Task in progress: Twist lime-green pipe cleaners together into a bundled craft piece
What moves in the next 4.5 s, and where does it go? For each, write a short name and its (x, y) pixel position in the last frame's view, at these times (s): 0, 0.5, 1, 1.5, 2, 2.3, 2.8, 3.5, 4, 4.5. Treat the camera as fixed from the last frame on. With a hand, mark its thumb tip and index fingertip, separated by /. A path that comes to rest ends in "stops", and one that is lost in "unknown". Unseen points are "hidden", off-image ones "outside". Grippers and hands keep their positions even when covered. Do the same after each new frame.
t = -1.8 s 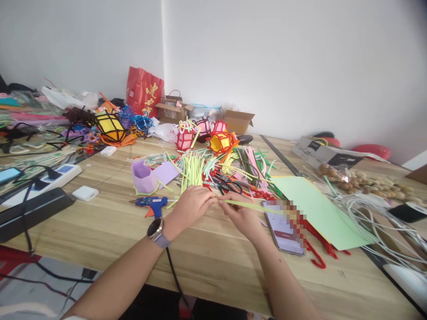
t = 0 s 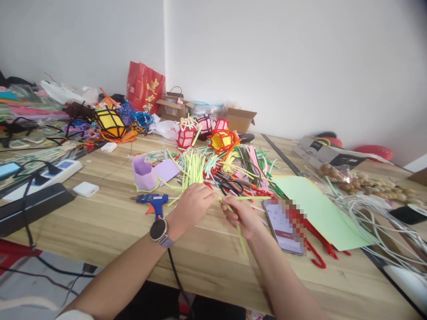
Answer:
lime-green pipe cleaner bundle: (218, 197) (219, 198) (218, 199) (217, 199) (216, 195) (214, 196) (213, 197) stops
right hand: (221, 197)/(224, 208) (220, 198)/(222, 208) (219, 200)/(218, 203) (221, 202)/(218, 205) (221, 196)/(221, 202) (219, 196)/(223, 206) (221, 201)/(217, 203) (218, 204)/(214, 205) (220, 201)/(219, 202) (222, 200)/(222, 205)

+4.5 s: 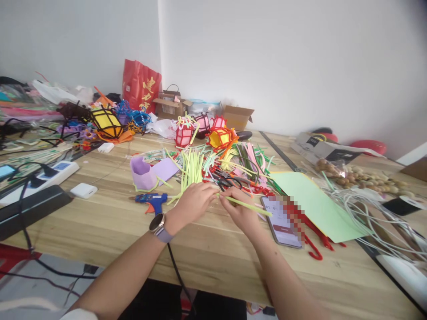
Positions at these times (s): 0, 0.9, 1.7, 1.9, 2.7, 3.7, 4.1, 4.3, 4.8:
lime-green pipe cleaner bundle: (209, 194) (207, 194) (205, 193) (205, 191) (204, 193) (202, 194) (201, 192) stops
left hand: (216, 195)/(219, 195) (214, 194)/(214, 197) (213, 195)/(211, 198) (213, 194)/(215, 194) stops

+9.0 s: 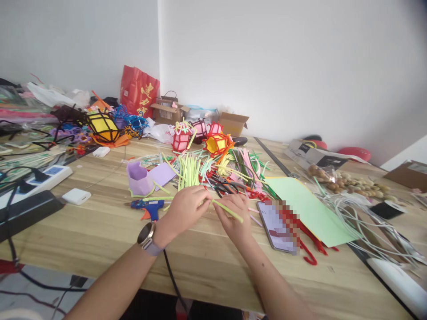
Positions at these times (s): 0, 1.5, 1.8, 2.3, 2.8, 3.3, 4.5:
lime-green pipe cleaner bundle: (188, 197) (182, 201) (183, 199) (178, 204) (176, 197) (177, 205) (176, 209)
right hand: (215, 204)/(212, 206) (217, 199)/(216, 209) (236, 191)/(234, 185) (217, 204)/(213, 205) (212, 204)/(213, 212) (222, 202)/(217, 196) (216, 199)/(215, 209)

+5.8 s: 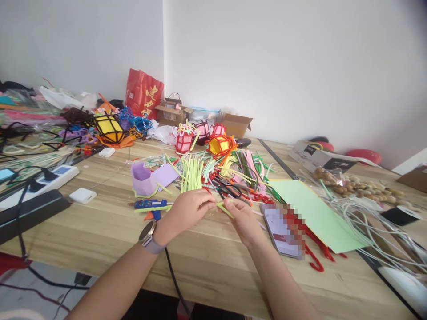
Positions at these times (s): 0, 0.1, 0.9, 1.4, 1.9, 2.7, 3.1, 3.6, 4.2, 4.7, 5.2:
lime-green pipe cleaner bundle: (180, 205) (182, 207) (179, 199) (177, 202) (178, 200) (175, 201) (176, 203) (177, 198) (173, 193) (171, 194) (172, 187)
right hand: (225, 197)/(219, 206) (234, 194)/(227, 192) (224, 198)/(222, 210) (220, 207)/(218, 207) (223, 202)/(220, 200) (216, 206)/(217, 209) (221, 210)/(215, 207) (223, 197)/(220, 204) (216, 204)/(218, 211) (215, 204)/(216, 206) (218, 204)/(220, 213)

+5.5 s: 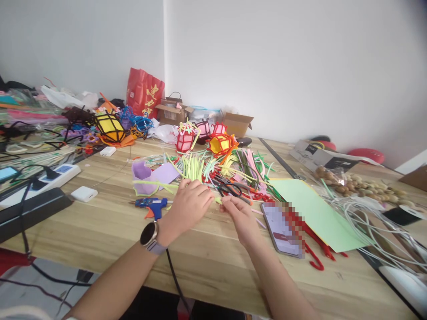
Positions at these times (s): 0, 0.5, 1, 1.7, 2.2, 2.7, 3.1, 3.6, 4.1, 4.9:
lime-green pipe cleaner bundle: (175, 187) (175, 188) (173, 182) (169, 185) (213, 153) (170, 173) (168, 177) (160, 171) (155, 174) (145, 198)
black scissors: (228, 187) (228, 187) (228, 187) (228, 187) (228, 187) (228, 187) (223, 185) (225, 182) (233, 180) (214, 212)
left hand: (213, 198)/(211, 201) (212, 200)/(209, 206) (211, 199)/(212, 202) (211, 203)/(210, 207) (217, 206)/(223, 202) (218, 202)/(218, 201) (210, 192)/(209, 193) (207, 188)/(205, 188) (206, 184)/(203, 188) (206, 187)/(206, 191)
right hand: (223, 198)/(221, 205) (218, 208)/(217, 209) (221, 199)/(219, 209) (215, 202)/(216, 213) (225, 195)/(222, 204) (215, 200)/(215, 212) (228, 190)/(223, 190) (226, 186)/(224, 180) (226, 176)/(228, 176) (215, 195)/(204, 205)

